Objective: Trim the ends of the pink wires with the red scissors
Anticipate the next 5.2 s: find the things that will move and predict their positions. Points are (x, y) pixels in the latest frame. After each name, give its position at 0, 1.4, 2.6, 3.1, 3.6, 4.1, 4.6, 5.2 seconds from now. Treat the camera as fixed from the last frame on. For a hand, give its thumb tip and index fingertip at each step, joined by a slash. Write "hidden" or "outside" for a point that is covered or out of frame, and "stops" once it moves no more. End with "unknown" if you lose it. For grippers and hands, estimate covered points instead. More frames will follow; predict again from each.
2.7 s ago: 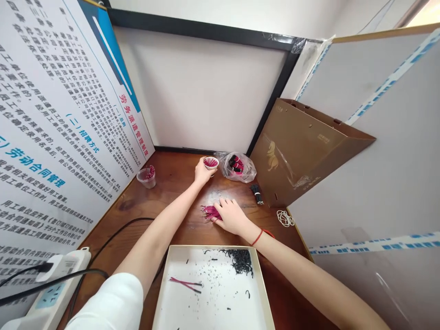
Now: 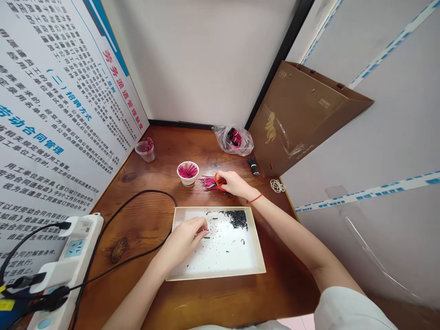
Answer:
red-handled scissors: (219, 182) (219, 185) (228, 220) (218, 230) (224, 220) (223, 223) (220, 221) (214, 229)
single pink wire with black tip: hidden (196, 220) (197, 203) (194, 211) (190, 205) (189, 209) stops
left hand: (205, 230)/(202, 236) (206, 219)/(203, 222) (201, 205)/(200, 205) (197, 210)/(200, 212) (201, 210)/(197, 208) (197, 206)/(199, 202) (193, 204)/(198, 196) (196, 207)/(196, 208)
right hand: (220, 185)/(217, 185) (217, 187)/(218, 185) (221, 220)/(222, 208) (217, 226)/(212, 223) (219, 217)/(217, 216) (220, 219)/(217, 217) (219, 220)/(216, 212) (214, 224)/(209, 224)

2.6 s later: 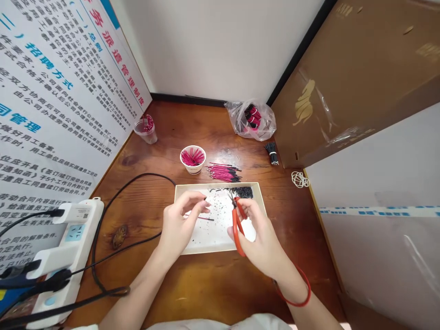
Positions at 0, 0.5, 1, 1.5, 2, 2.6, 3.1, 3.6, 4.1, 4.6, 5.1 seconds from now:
red-handled scissors: (237, 220) (225, 226) (232, 217) (231, 220) (227, 218) (220, 225) stops
single pink wire with black tip: (201, 198) (198, 206) (193, 199) (191, 203) (190, 201) (193, 204) stops
left hand: (205, 201)/(205, 201) (201, 205)/(204, 208) (205, 207)/(201, 202) (202, 201)/(204, 195) (197, 199)/(203, 189) (200, 203)/(200, 203) stops
right hand: (229, 221)/(231, 207) (223, 225)/(218, 221) (227, 216)/(225, 214) (227, 218)/(224, 215) (227, 219)/(223, 209) (221, 223)/(215, 222) (219, 223)/(213, 222) (219, 224)/(213, 223) stops

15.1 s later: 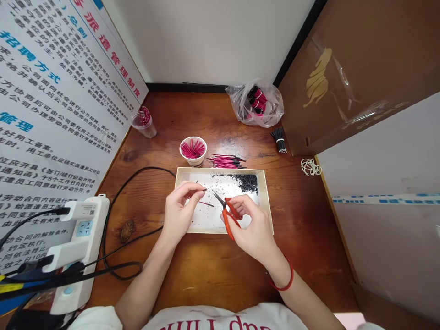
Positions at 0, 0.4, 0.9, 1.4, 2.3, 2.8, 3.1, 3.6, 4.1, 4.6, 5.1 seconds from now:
red-handled scissors: (228, 211) (225, 211) (226, 211) (227, 211) (235, 202) (237, 201) (233, 208) (227, 210) stops
left hand: (203, 190)/(206, 192) (203, 192)/(208, 194) (204, 192)/(209, 195) (204, 192)/(208, 194) (205, 188)/(199, 206) (206, 189)/(201, 198) (206, 190)/(211, 190) (204, 192)/(207, 195) stops
right hand: (226, 212)/(227, 208) (224, 211)/(223, 208) (224, 212)/(223, 208) (225, 211)/(225, 208) (235, 202)/(232, 199) (236, 202)/(235, 198) (231, 208)/(232, 202) (227, 211)/(224, 207) stops

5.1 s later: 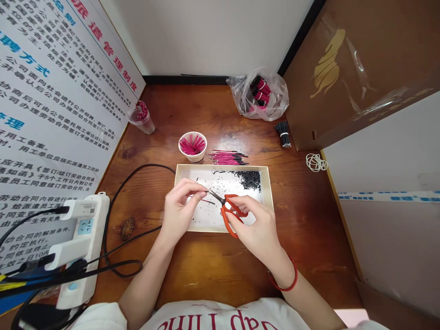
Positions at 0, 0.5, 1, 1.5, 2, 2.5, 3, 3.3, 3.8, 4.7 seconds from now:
single pink wire with black tip: (197, 192) (197, 192) (197, 192) (197, 193) (198, 193) (198, 193) (198, 193) (198, 193) (198, 193) (213, 312)
left hand: (204, 190)/(208, 194) (203, 190)/(208, 193) (204, 189)/(210, 193) (204, 190)/(209, 193) (204, 191)/(209, 193) (206, 191)/(210, 194) (205, 190)/(211, 192) (205, 191)/(211, 192) (204, 191)/(210, 192) (233, 259)/(224, 256)

